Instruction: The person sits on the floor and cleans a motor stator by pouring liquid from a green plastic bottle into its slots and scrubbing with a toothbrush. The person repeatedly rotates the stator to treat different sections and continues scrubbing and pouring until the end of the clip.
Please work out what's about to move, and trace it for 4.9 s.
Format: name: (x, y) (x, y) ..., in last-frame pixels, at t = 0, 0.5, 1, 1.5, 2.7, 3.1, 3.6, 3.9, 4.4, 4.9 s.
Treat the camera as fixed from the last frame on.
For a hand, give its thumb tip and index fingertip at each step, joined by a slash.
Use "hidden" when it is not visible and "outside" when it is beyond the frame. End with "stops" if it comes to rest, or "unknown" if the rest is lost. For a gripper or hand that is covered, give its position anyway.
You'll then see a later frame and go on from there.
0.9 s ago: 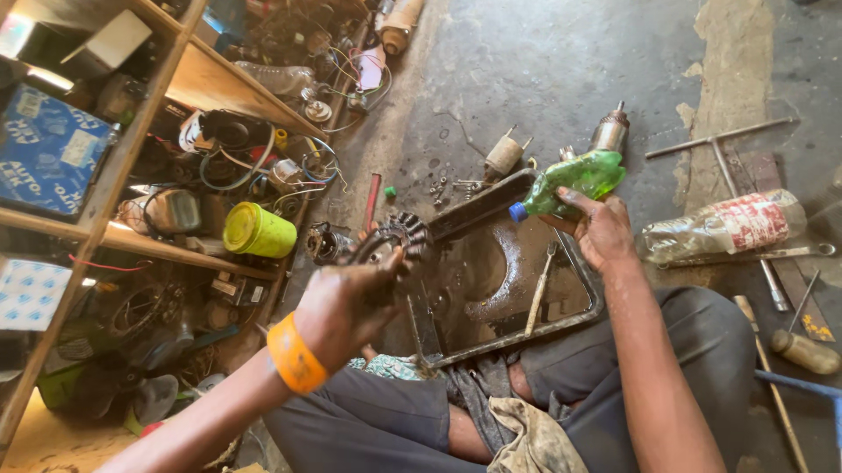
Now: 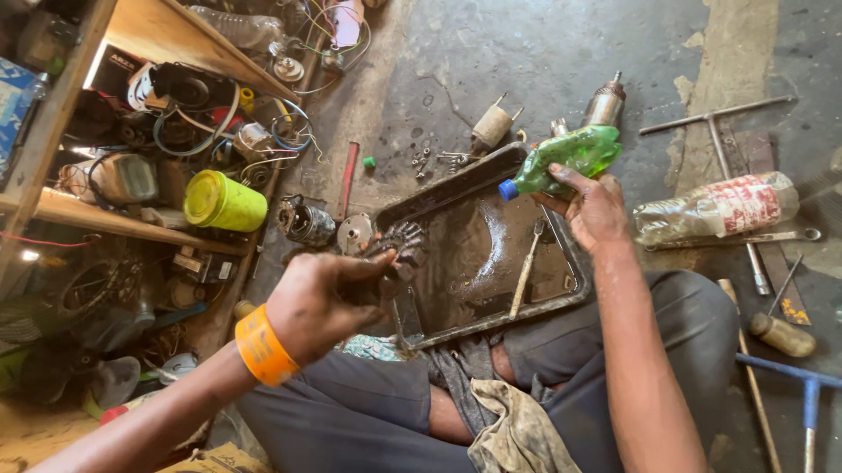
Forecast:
round motor stator with copper coils and cable: (391, 252) (368, 261) (373, 263) (385, 254) (456, 247) (451, 241) (441, 241) (427, 239) (415, 236) (409, 239)
green plastic bottle with blue cap: (566, 160) (567, 160) (565, 161) (569, 153) (531, 125) (536, 125) (537, 127) (533, 135) (515, 154) (521, 146)
left hand: (381, 307)/(394, 254) (367, 290)/(371, 243) (372, 280)/(368, 240) (381, 259)/(383, 243) (448, 234)/(447, 216) (435, 236)/(437, 216) (424, 227)/(428, 214) (395, 218)/(410, 218) (381, 219)/(391, 220) (367, 221)/(387, 224)
right hand: (558, 169)/(553, 154) (559, 168)/(553, 154) (560, 167)/(555, 153) (558, 168)/(558, 154) (510, 149)/(516, 137) (514, 147)/(525, 127) (516, 148)/(524, 132) (510, 160)/(518, 143) (498, 178)/(504, 158) (504, 170)/(509, 152)

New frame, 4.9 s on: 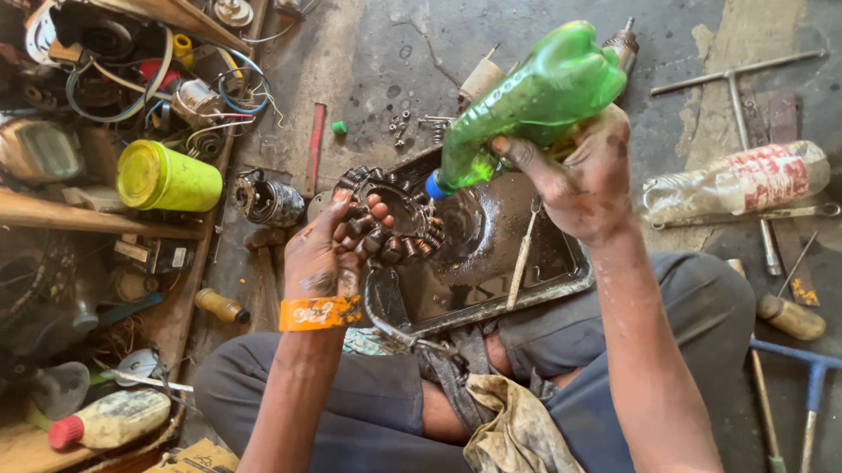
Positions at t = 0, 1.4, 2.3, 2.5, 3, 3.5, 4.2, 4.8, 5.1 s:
round motor stator with copper coils and cable: (388, 217) (385, 229) (420, 251) (418, 242) (414, 244) (409, 248) (394, 242) (358, 233) (367, 251)
green plastic bottle with blue cap: (526, 108) (521, 104) (527, 113) (524, 105) (513, 106) (498, 112) (523, 90) (577, 71) (578, 73)
left hand: (338, 198)/(362, 200) (326, 208)/(354, 210) (397, 233)/(409, 213) (413, 249)/(411, 214) (409, 250)/(402, 213) (395, 247)/(397, 216) (368, 237)/(374, 218) (346, 250)/(346, 205) (355, 291)/(364, 219)
right hand: (505, 139)/(511, 115) (494, 136)/(502, 116) (494, 145)/(501, 117) (496, 139)/(504, 109) (489, 133)/(497, 112) (477, 142)/(488, 122) (505, 113)/(510, 106) (568, 82)/(570, 67) (568, 86)/(567, 68)

